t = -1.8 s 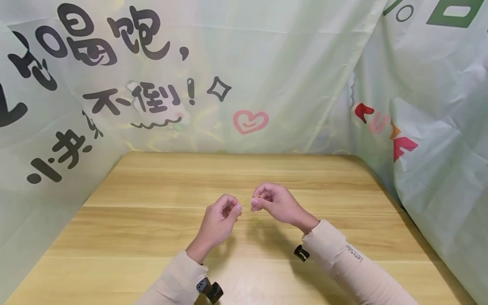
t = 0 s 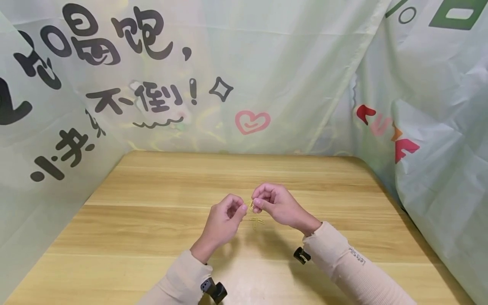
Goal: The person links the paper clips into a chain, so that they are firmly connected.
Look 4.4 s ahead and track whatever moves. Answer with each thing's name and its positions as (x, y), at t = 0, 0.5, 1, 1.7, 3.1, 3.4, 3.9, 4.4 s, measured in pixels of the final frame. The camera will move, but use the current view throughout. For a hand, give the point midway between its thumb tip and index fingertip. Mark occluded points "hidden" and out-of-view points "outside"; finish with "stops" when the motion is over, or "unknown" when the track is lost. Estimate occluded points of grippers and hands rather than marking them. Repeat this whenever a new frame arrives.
yellow paper clip chain: (248, 204) (248, 205) (247, 207) (245, 205) (247, 206) (246, 207) (244, 227) (238, 226)
yellow paper clip: (252, 203) (251, 203) (249, 204) (247, 203) (251, 199) (248, 199) (248, 201) (240, 204)
right hand: (257, 202) (256, 202) (254, 203) (253, 201) (255, 191) (252, 195) (253, 195) (257, 210)

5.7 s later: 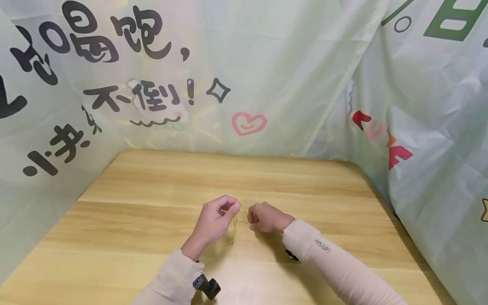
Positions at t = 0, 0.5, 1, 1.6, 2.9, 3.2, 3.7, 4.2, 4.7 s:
yellow paper clip: hidden (252, 223) (250, 221) (248, 210) (242, 207) stops
left hand: (244, 208) (244, 207) (235, 207) (232, 207) (231, 208) (231, 207) (232, 208) (235, 209) (237, 210)
right hand: (254, 226) (255, 226) (258, 224) (252, 214) (246, 208) (245, 207) (246, 202) stops

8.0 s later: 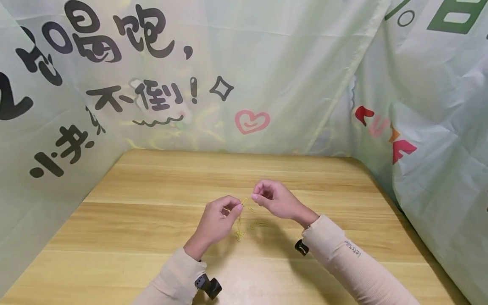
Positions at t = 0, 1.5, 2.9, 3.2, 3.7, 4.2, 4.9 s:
yellow paper clip: (258, 224) (263, 223) (253, 202) (252, 201) stops
right hand: (257, 199) (269, 227) (258, 204) (256, 201) (255, 196) stops

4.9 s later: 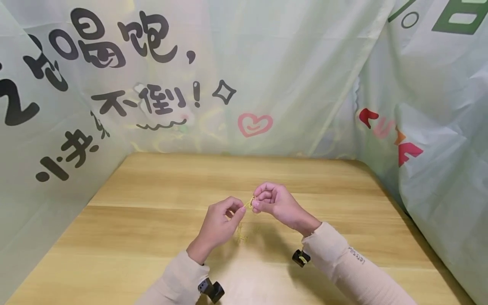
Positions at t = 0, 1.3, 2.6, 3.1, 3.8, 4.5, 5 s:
yellow paper clip: (252, 202) (253, 204) (243, 208) hidden hidden hidden hidden
yellow paper clip: hidden hidden (258, 222) (258, 222) (257, 221) (257, 213) (258, 200)
right hand: (257, 200) (259, 196) (261, 206) (260, 214) (261, 220) (260, 219) (258, 208)

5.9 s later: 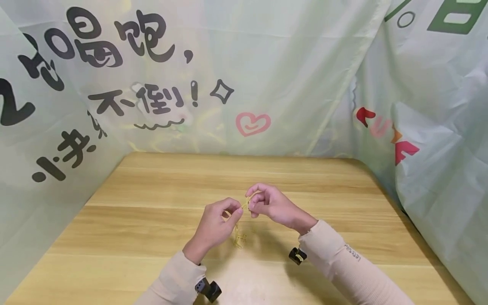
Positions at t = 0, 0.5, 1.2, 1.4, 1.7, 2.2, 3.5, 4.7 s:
yellow paper clip: (257, 225) (257, 225) (257, 225) (257, 225) (257, 225) (257, 225) (254, 228) (252, 203)
right hand: (252, 203) (253, 206) (251, 195) (249, 198) (251, 200) (256, 223) (258, 226) (258, 207)

